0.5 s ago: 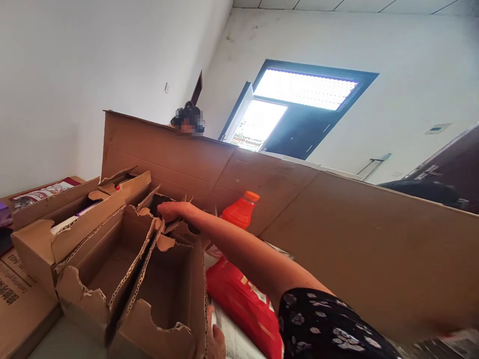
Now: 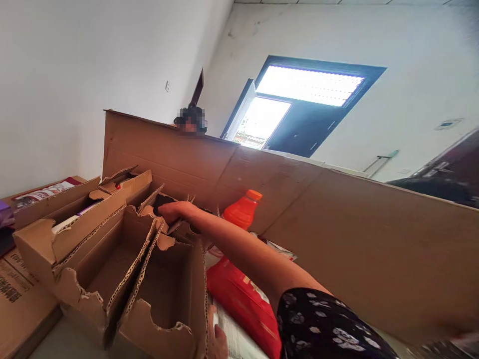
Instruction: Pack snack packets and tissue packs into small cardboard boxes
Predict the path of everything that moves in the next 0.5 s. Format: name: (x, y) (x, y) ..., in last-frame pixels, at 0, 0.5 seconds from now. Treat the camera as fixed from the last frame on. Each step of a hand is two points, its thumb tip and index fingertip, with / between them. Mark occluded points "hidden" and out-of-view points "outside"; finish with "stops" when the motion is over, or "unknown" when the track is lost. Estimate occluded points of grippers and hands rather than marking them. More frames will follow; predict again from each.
right hand: (160, 228)/(160, 222) (183, 169)/(178, 171)

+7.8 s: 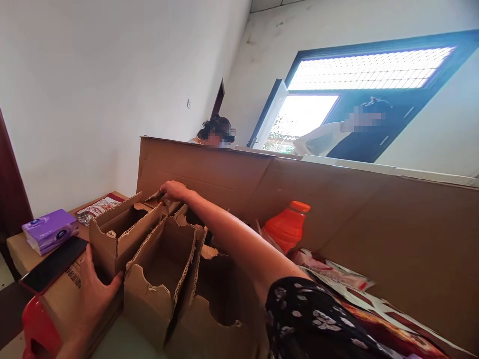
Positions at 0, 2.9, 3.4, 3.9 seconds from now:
left hand: (119, 267)/(87, 244) (88, 255)/(73, 227) (107, 228)/(97, 215) outside/(250, 292)

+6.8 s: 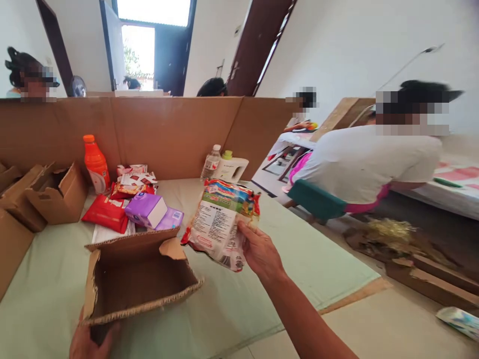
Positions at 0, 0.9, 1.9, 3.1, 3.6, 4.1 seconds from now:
large red-edged snack bag: (222, 222) (231, 187) (152, 288) (152, 286) (155, 265) (155, 265)
small cardboard box: (138, 279) (146, 281) (146, 281) (159, 276) (164, 278) (166, 270)
left hand: (111, 318)/(99, 300) (124, 316)/(125, 303) (105, 332)/(86, 297) (106, 326)/(107, 291) (116, 315)/(114, 282) (119, 290)/(132, 276)
right hand: (237, 220)/(232, 218) (220, 225)/(200, 221) (188, 255)/(174, 257) (167, 272)/(148, 259) (160, 241)/(148, 237) (198, 274)/(183, 264)

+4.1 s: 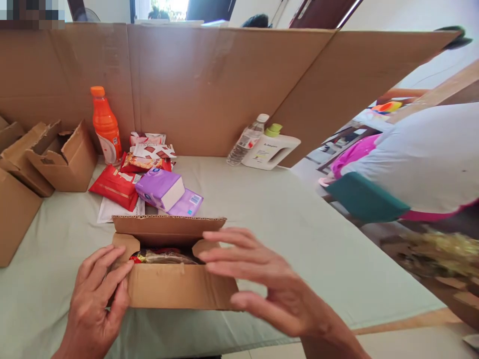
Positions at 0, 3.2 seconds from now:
left hand: (119, 277)/(134, 264) (91, 297)/(86, 276)
right hand: (218, 280)/(199, 264) (183, 226)/(190, 202)

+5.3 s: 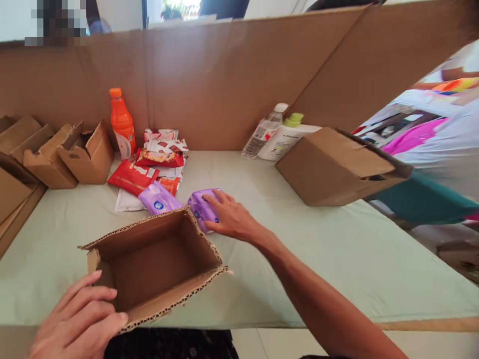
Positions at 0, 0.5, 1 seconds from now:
purple tissue pack: (205, 207) (239, 227) hidden
small cardboard box: hidden (166, 267) (145, 262)
right hand: (204, 224)/(201, 199) (242, 229)/(242, 208) unknown

